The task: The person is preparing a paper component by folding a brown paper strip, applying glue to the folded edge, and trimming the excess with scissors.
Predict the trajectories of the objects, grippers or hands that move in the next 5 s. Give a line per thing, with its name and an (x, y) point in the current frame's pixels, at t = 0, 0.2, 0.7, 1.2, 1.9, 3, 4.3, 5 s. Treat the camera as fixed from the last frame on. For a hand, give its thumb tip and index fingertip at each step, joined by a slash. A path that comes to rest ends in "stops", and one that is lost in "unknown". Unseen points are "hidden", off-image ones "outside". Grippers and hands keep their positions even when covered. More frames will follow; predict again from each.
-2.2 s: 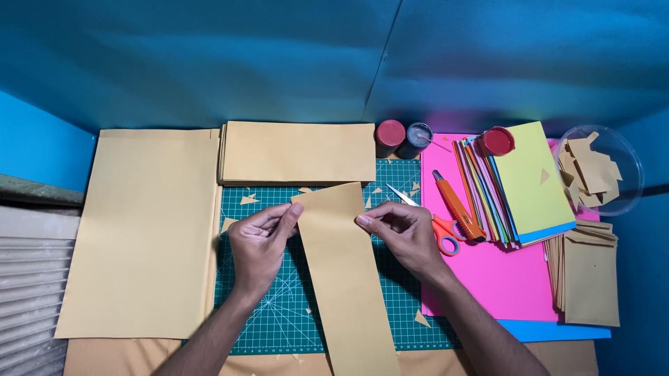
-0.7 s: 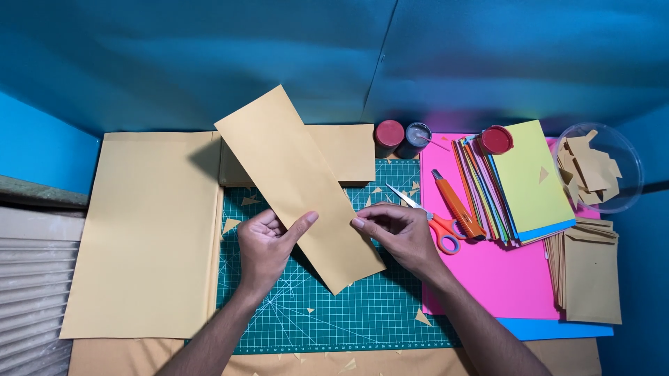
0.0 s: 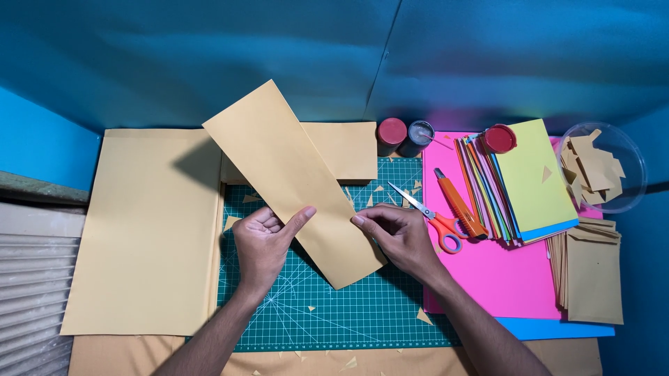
brown paper strip: (296, 189) (296, 189) (302, 184) (305, 181) (313, 170) (272, 144) (253, 176) (342, 272)
left hand: (311, 213)/(301, 207) (312, 211)/(299, 205) (306, 210)/(301, 208) (322, 220)/(312, 220) (335, 235)/(329, 236) (317, 226)/(310, 225) (265, 192)/(262, 191) (314, 217)/(308, 205)
right hand: (357, 220)/(351, 217) (356, 218)/(351, 217) (364, 211)/(359, 210) (368, 208)/(363, 205) (374, 204)/(370, 199) (364, 217)/(363, 206) (348, 244)/(345, 236) (358, 220)/(361, 196)

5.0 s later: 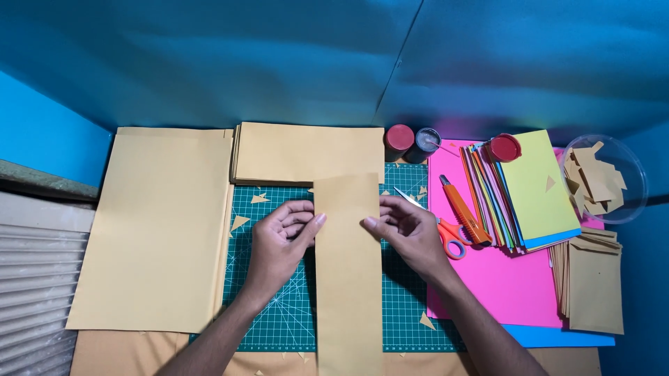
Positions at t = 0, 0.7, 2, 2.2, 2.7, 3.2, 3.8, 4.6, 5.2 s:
brown paper strip: (348, 274) (338, 297) (337, 303) stops
left hand: (322, 218)/(316, 207) (320, 230)/(323, 208) (307, 232)/(316, 228) (312, 236)/(314, 229) (315, 237)/(315, 230) (313, 231)/(316, 225) (329, 262)/(331, 222) (298, 221)/(297, 204) (329, 233)/(328, 228)
right hand: (365, 222)/(368, 199) (364, 223)/(363, 211) (373, 239)/(361, 235) (373, 239)/(362, 235) (371, 240)/(359, 235) (373, 243)/(358, 236) (374, 248)/(359, 240) (374, 249)/(358, 241) (377, 239)/(370, 217)

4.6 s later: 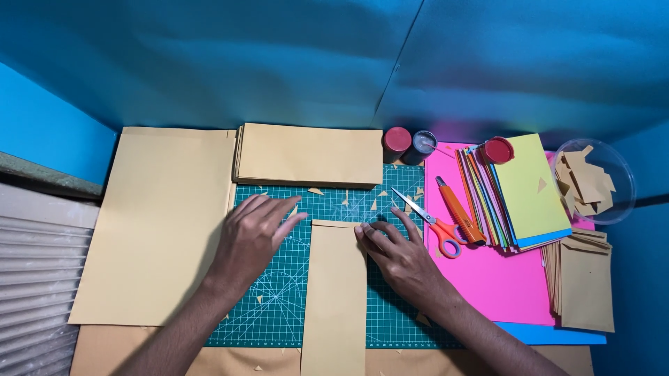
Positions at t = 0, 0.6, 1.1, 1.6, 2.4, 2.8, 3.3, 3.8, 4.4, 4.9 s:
brown paper strip: (336, 301) (337, 299) (341, 293) (351, 296) (354, 299) (348, 299) (360, 295) (350, 299) (350, 300) (355, 298)
left hand: (299, 218)/(299, 201) (329, 229)/(328, 225) (332, 222)/(333, 214) (328, 224)/(329, 226) (344, 235)/(342, 227) (339, 230)/(341, 227) (323, 224)/(328, 224) (343, 232)/(346, 226) (346, 234)/(347, 228) (330, 223)/(331, 221)
right hand: (373, 246)/(357, 238) (376, 236)/(369, 215) (365, 221)/(360, 218) (365, 223)/(362, 223) (358, 230)/(356, 230) (362, 230)/(358, 227) (374, 220)/(372, 221) (364, 227)/(363, 228) (360, 229)/(359, 229) (371, 222)/(368, 222)

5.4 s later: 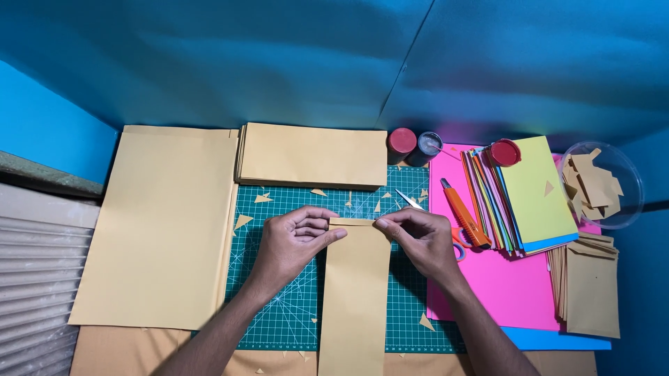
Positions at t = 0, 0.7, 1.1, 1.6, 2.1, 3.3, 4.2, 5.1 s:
brown paper strip: (354, 299) (354, 297) (354, 297) (353, 299) (353, 302) (320, 221) (357, 275) (348, 289)
left hand: (339, 234)/(334, 216) (329, 221)/(328, 213) (328, 222)/(329, 213) (339, 227)/(337, 211) (340, 231)/(338, 213) (245, 180)/(214, 161) (346, 253)/(345, 240) (329, 229)/(328, 219)
right hand: (378, 222)/(375, 220) (411, 202)/(386, 194) (381, 222)/(378, 207) (380, 224)/(375, 212) (370, 236)/(371, 214) (380, 277)/(376, 218) (392, 220)/(399, 202) (372, 236)/(375, 212)

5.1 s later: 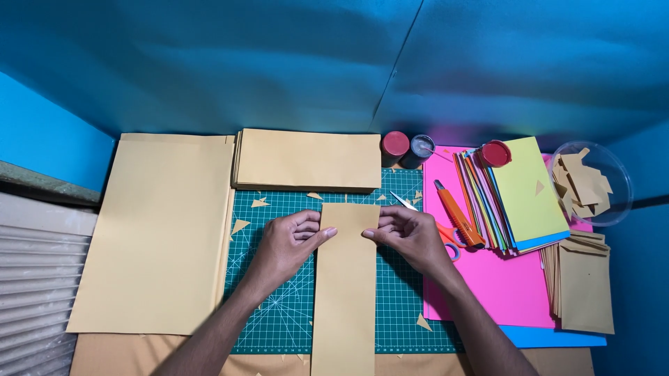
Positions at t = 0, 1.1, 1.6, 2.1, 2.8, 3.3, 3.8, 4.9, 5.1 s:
brown paper strip: (345, 290) (342, 227) (326, 232) (322, 233) (322, 233) (321, 232) (320, 232) stops
left hand: (325, 231)/(324, 221) (295, 262)/(272, 220) (272, 252)/(255, 218) (272, 254)/(251, 218) (268, 248)/(248, 214) (268, 249)/(247, 215) (278, 246)/(246, 213) stops
right hand: (368, 237)/(370, 214) (404, 249)/(429, 206) (386, 250)/(414, 207) (383, 253)/(410, 210) (383, 253)/(408, 211) (383, 253)/(408, 210) (383, 252)/(408, 210) (346, 255)/(340, 217) (346, 254)/(343, 215)

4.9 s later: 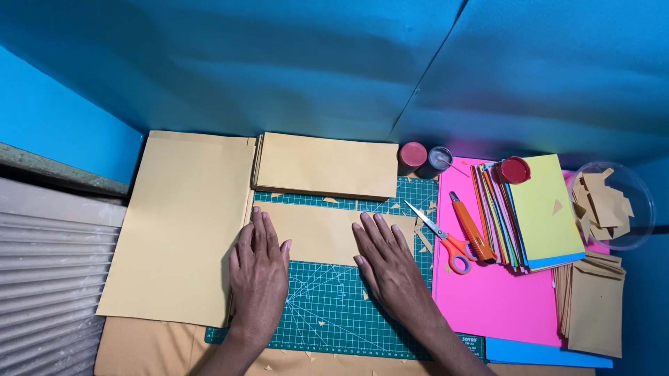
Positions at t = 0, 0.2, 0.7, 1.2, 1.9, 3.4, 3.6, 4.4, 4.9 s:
brown paper strip: (331, 235) (331, 234) (330, 234) (333, 233) (331, 234) (329, 232) (330, 232) (320, 231) (318, 231)
left hand: (290, 244)/(264, 212) (290, 245)/(266, 212) (290, 244)/(266, 212) (290, 243)/(264, 212) (291, 242)/(266, 213) (372, 241)/(383, 218) (373, 241)/(382, 218) (379, 226)/(376, 222) (384, 218)/(376, 213)
right hand: (358, 262)/(355, 224) (358, 260)/(358, 222) (359, 258)/(358, 221) (358, 260)/(357, 221) (359, 259)/(358, 221) (383, 243)/(401, 206) (387, 242)/(401, 208) (381, 262)/(392, 235) (380, 266)/(387, 248)

